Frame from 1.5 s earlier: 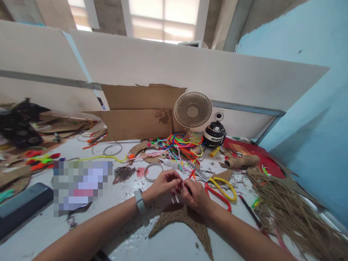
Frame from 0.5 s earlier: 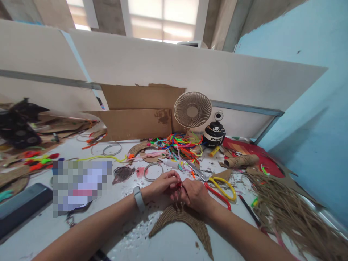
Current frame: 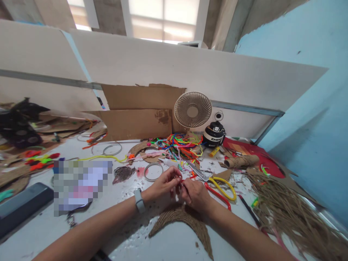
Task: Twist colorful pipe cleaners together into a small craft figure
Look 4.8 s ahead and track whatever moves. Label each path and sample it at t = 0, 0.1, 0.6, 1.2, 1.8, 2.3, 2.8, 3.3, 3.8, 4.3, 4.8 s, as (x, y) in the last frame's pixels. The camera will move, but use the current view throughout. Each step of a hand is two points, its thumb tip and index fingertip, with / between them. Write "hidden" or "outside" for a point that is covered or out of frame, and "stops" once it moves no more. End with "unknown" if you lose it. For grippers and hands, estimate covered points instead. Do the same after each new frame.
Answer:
left hand: (181, 178)/(180, 177) (181, 178)/(180, 177) (181, 178)/(180, 175) (180, 178)/(181, 175) (180, 178)/(182, 174) (180, 181)/(184, 177) (181, 184)/(182, 178) (184, 189)/(181, 180) (184, 189)/(179, 180) (182, 180)/(180, 178) (181, 185)/(180, 183)
right hand: (183, 187)/(183, 190) (184, 187)/(183, 190) (185, 185)/(184, 188) (185, 184)/(183, 190) (188, 178)/(186, 184) (188, 176)/(186, 182) (188, 176)/(186, 182) (188, 177)/(187, 184) (187, 178)/(186, 184) (187, 177)/(187, 184) (185, 185)/(183, 191)

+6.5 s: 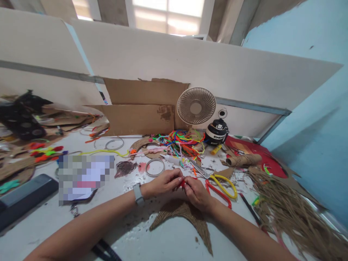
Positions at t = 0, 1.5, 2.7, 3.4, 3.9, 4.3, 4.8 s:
left hand: (183, 179)/(180, 184) (181, 172)/(179, 183) (177, 186)/(176, 187) (176, 186)/(175, 184) (175, 187)/(175, 186) (173, 185)/(176, 185) (177, 183)/(182, 179)
right hand: (185, 185)/(184, 190) (185, 180)/(182, 186) (180, 190)/(177, 194) (180, 187)/(177, 192) (180, 187)/(179, 192) (181, 183)/(180, 192) (182, 184)/(182, 189)

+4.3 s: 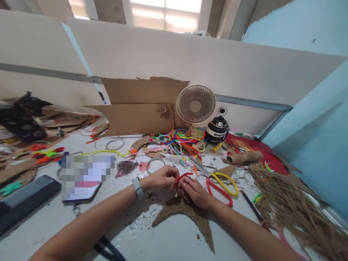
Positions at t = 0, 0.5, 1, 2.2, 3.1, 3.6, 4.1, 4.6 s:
red pipe cleaner figure: (181, 180) (182, 178) (185, 179) (186, 181) (184, 178) (181, 182) (183, 177) (185, 173)
left hand: (174, 183)/(177, 184) (178, 182)/(183, 177) (180, 183)/(183, 177) (180, 180)/(185, 175) (182, 178)/(178, 179) (179, 177)/(174, 183) (182, 177)/(171, 190) (184, 179)/(181, 178)
right hand: (182, 182)/(181, 190) (183, 182)/(183, 187) (182, 179)/(182, 186) (185, 178)/(183, 182) (184, 178)/(185, 181) (181, 183)/(180, 189) (180, 188)/(180, 193) (189, 171)/(194, 180)

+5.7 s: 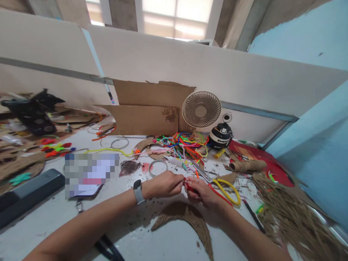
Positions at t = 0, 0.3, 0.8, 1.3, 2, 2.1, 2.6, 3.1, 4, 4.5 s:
red pipe cleaner figure: (186, 185) (184, 187) (187, 182) (189, 182) (184, 182) (184, 182) (187, 171) (186, 173) (174, 171) (175, 168)
left hand: (182, 185)/(179, 187) (181, 187)/(178, 191) (186, 176)/(178, 191) (187, 182)/(183, 190) (185, 176)/(178, 187) (185, 175)/(178, 188) (185, 177)/(189, 175) (185, 173)/(185, 178) (179, 163)/(177, 170) (177, 163)/(177, 168)
right hand: (186, 182)/(189, 189) (185, 190)/(185, 194) (189, 184)/(188, 194) (187, 184)/(186, 192) (185, 187)/(185, 190) (185, 186)/(186, 189) (190, 173)/(190, 182) (186, 178)/(186, 189) (225, 198)/(219, 185) (221, 186)/(226, 186)

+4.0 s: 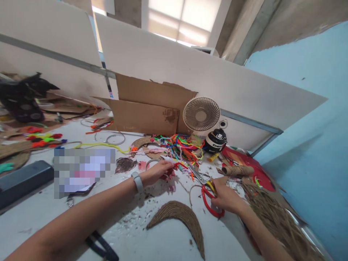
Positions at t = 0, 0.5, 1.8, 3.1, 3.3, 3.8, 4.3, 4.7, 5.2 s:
red pipe cleaner figure: (172, 171) (172, 168) (174, 170) (178, 173) (178, 173) (179, 171) (184, 173) (186, 177) (187, 180)
scissors with red and yellow handles: (206, 188) (213, 186) (196, 179) (198, 183) (199, 183) (200, 180) (207, 184) (215, 183) (215, 183)
left hand: (177, 164)/(175, 170) (175, 164)/(175, 169) (178, 165)/(176, 169) (182, 170)/(179, 176) (182, 170)/(179, 176) (181, 168)/(178, 174) (183, 171)/(183, 177) (184, 177)/(184, 184) (185, 179)/(184, 187)
right hand: (217, 200)/(212, 187) (214, 188)/(219, 188) (199, 185)/(200, 176) (198, 189)/(200, 182) (197, 190)/(200, 186) (199, 185)/(203, 183) (206, 182)/(204, 180) (189, 180)/(186, 174) (189, 183)/(187, 182)

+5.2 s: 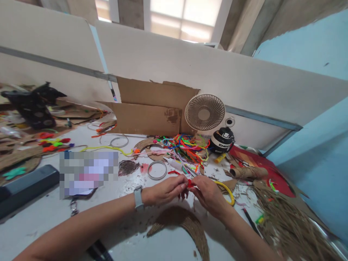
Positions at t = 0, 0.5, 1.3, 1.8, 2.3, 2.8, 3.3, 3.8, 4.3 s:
red pipe cleaner figure: (189, 185) (190, 183) (187, 184) (188, 186) (189, 195) (188, 186) stops
left hand: (187, 184)/(186, 193) (186, 179)/(186, 194) (187, 179)/(185, 186) (188, 180)/(185, 189) (191, 189)/(185, 198) (188, 182)/(185, 190) (189, 191)/(184, 190) stops
right hand: (191, 189)/(190, 186) (195, 182)/(193, 188) (188, 189)/(187, 187) (193, 187)/(190, 191) (192, 195)/(190, 198) (191, 186)/(190, 193) (191, 185)/(191, 193) (190, 187)/(192, 193) (190, 183)/(193, 193)

